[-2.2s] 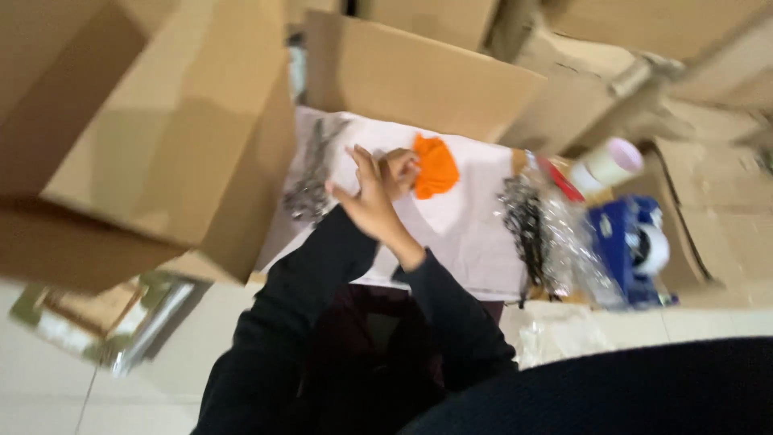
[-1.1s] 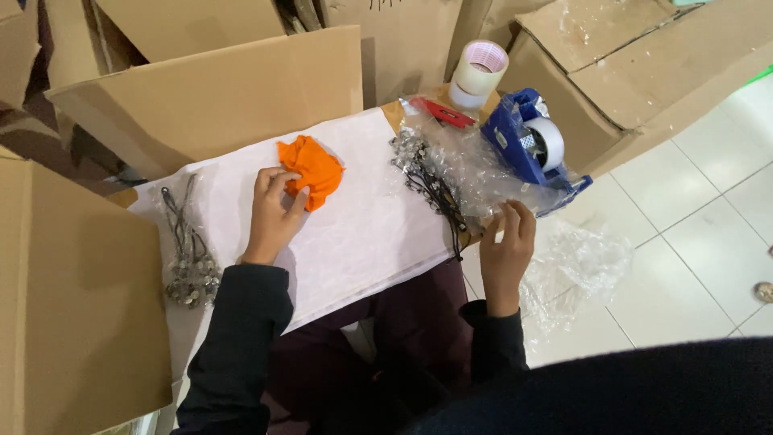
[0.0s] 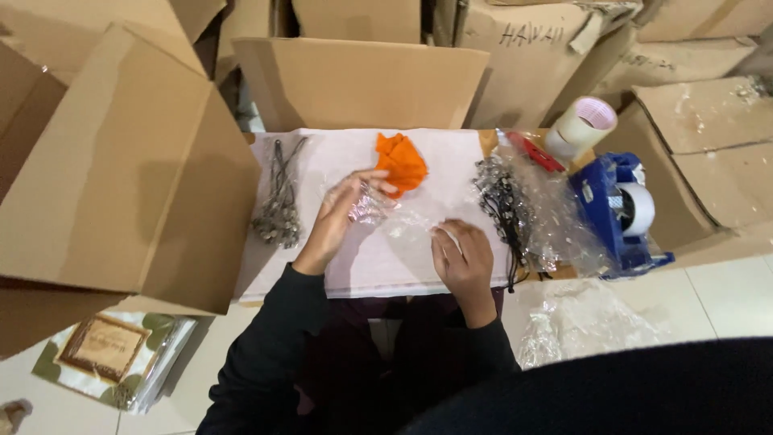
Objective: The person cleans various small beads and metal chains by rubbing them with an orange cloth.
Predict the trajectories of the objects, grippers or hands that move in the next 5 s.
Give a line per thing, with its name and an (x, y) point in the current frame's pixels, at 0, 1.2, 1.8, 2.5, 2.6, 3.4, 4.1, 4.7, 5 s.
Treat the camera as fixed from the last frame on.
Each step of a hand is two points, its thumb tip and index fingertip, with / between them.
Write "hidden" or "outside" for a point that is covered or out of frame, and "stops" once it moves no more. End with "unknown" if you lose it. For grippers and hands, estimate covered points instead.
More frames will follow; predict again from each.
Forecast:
clear plastic sleeve: (396, 217) (377, 200) (384, 217) (380, 211) (381, 212) (386, 205) (374, 204) (368, 194) (368, 194)
left hand: (353, 178)/(381, 170) (321, 126)/(327, 119) (342, 131)/(335, 117) (339, 127)/(338, 122) (345, 134)/(339, 121) (347, 126)/(341, 117) (384, 259)/(392, 244) (388, 252)/(394, 250) (389, 251)/(394, 251)
right hand: (434, 229)/(432, 231) (432, 271)/(430, 282) (431, 289)/(429, 299) (431, 291)/(429, 302) (431, 291)/(429, 302) (420, 289)/(423, 300) (399, 252)/(400, 260) (505, 232)/(515, 223) (516, 226)/(520, 228)

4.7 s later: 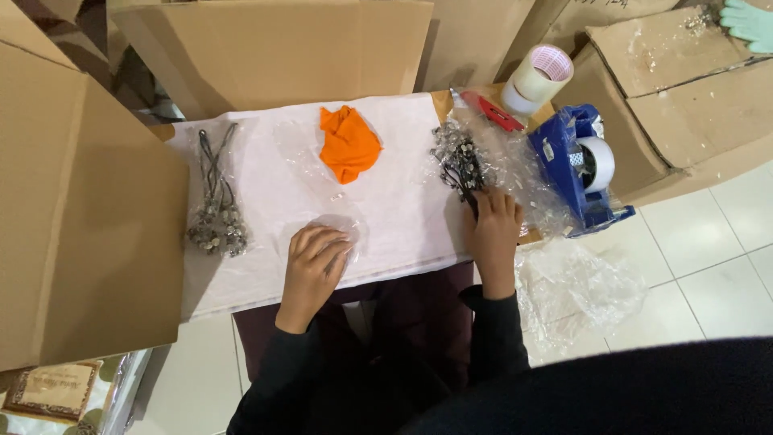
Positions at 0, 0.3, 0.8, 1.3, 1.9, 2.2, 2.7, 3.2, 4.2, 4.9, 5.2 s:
black cord with metal beads: hidden hidden (493, 206) (502, 214) (376, 311) (350, 334) (316, 343) (333, 329) (409, 283) (393, 264) (379, 249)
left hand: (344, 248)/(351, 246) (345, 248)/(350, 247) (342, 250)/(347, 249) (337, 251)/(347, 247) (373, 324)/(370, 317) (338, 340)/(333, 331) (260, 341)/(270, 326) (293, 344)/(300, 337) (240, 201)/(232, 202) (352, 265)/(344, 245) (348, 265)/(341, 250)
right hand: (466, 206)/(476, 196) (478, 197)/(482, 199) (499, 190)/(501, 191) (530, 200)/(527, 201) (422, 289)/(417, 286) (395, 323)/(400, 322) (395, 324)/(392, 319) (432, 303)/(430, 296) (413, 274)/(406, 281) (389, 270)/(386, 256) (378, 252)/(371, 247)

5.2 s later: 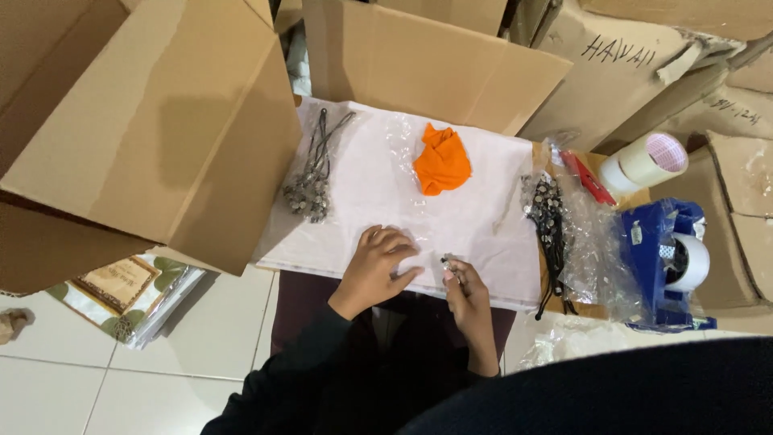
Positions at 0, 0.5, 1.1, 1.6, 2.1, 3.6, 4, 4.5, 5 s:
clear plastic sleeve: (408, 193) (408, 193) (483, 123) (505, 112) (489, 95) (478, 86) (470, 103) (482, 77) (480, 70)
black cord with metal beads: (452, 268) (451, 270) (651, 220) (579, 114) (536, 64) (520, 62) (501, 70) (537, 77) (540, 74)
left hand: (419, 272)/(417, 256) (414, 259)/(416, 257) (470, 115)/(464, 115) (491, 92)/(490, 103) (485, 67)/(481, 68) (470, 44)/(472, 46) (498, 98)/outside (456, 47)/(468, 41) (465, 35)/(478, 26)
right hand: (451, 271)/(445, 264) (450, 274)/(443, 267) (628, 182)/(601, 171) (499, 97)/(541, 77) (469, 95)/(504, 67) (499, 45)/(494, 65) (506, 39)/(505, 54) (521, 57)/(512, 70) (514, 70)/(511, 71)

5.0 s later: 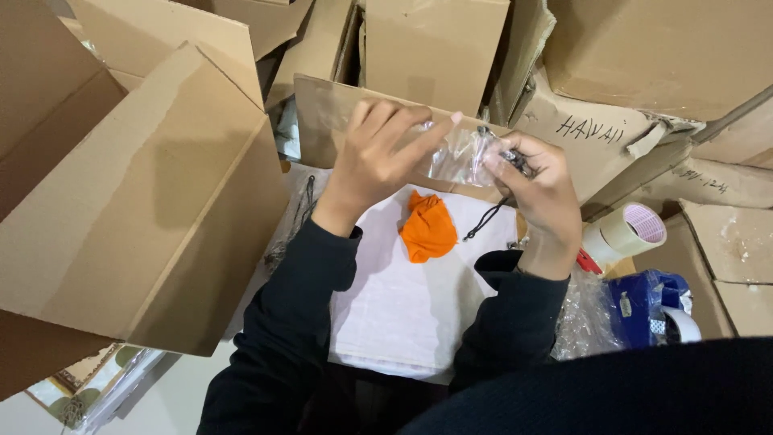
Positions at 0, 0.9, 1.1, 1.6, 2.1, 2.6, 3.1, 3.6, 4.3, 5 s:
clear plastic sleeve: (457, 155) (479, 162) (471, 163) (489, 174) (476, 166) (455, 166) (459, 171) (464, 163) (460, 127) (492, 243)
black cord with metal beads: (512, 164) (545, 165) (544, 168) (558, 179) (540, 166) (523, 168) (511, 171) (521, 168) (615, 175) (673, 235)
left hand: (438, 134)/(449, 125) (476, 198)/(476, 130) (475, 187)/(475, 122) (466, 174)/(472, 165) (459, 154)/(464, 163) (455, 187)/(466, 127) (456, 185)/(465, 157) (453, 176)/(463, 147) (469, 140)/(459, 141) (515, 253)/(503, 211)
right hand: (488, 159)/(484, 160) (504, 149)/(506, 148) (509, 157)/(507, 154) (514, 171)/(515, 168) (500, 163)/(502, 158) (487, 162)/(486, 167) (479, 172)/(474, 150) (519, 162)/(507, 152) (613, 160)/(611, 148) (693, 224)/(671, 242)

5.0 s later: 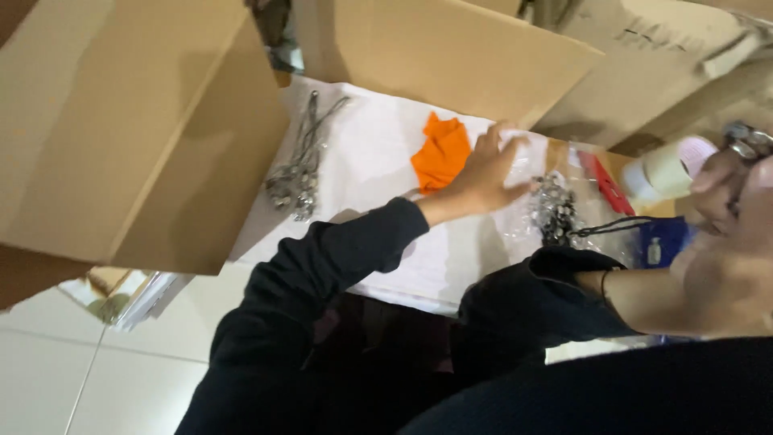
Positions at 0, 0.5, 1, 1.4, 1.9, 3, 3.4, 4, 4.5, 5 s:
clear plastic sleeve: (517, 181) (517, 181) (517, 181) (517, 181) (517, 181) (521, 197) (423, 155) (399, 172) (390, 171) (397, 186)
black cord with metal beads: (732, 181) (504, 89) (590, 79) (634, 79) (758, 332) (557, 323) (525, 291) (450, 251) (441, 279) (450, 266)
left hand: (534, 189)/(527, 141) (475, 193)/(495, 179) (466, 182)/(475, 162) (456, 152)/(463, 155) (487, 205)/(498, 188) (501, 185)/(500, 185) (380, 124)/(369, 123) (361, 114)/(355, 106) (362, 91)/(356, 89) (389, 111)/(337, 69)
right hand: (764, 169)/(726, 190) (507, 52)/(494, 35) (607, 24)/(601, 12) (670, 29)/(665, 17) outside (554, 325)/(561, 309) (512, 289)/(530, 271) (452, 242)/(451, 216) (420, 269)/(420, 274) (434, 252)/(430, 264)

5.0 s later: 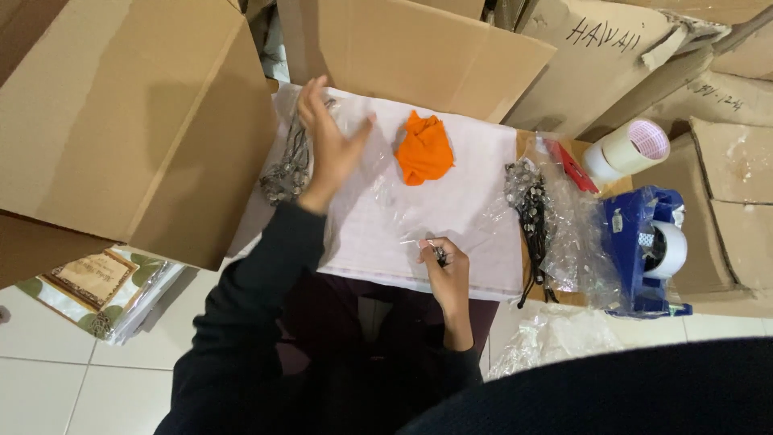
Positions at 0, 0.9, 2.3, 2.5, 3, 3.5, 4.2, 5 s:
clear plastic sleeve: (384, 184) (383, 184) (364, 185) stops
black cord with metal beads: (438, 254) (435, 246) (428, 262) (427, 261) (417, 263) stops
left hand: (374, 113)/(324, 78) (405, 236)/(413, 233) (394, 228)/(394, 234) (396, 227)/(396, 234) (396, 230)/(396, 236) (397, 232)/(395, 240) (399, 232)/(396, 239) (399, 234)/(402, 236)
right hand: (423, 241)/(420, 254) (440, 242)/(431, 236) (422, 261)/(418, 254) (414, 261)/(416, 249) (406, 257)/(406, 251) (413, 252)/(412, 250) (408, 257)/(408, 256) (414, 255)/(419, 253)

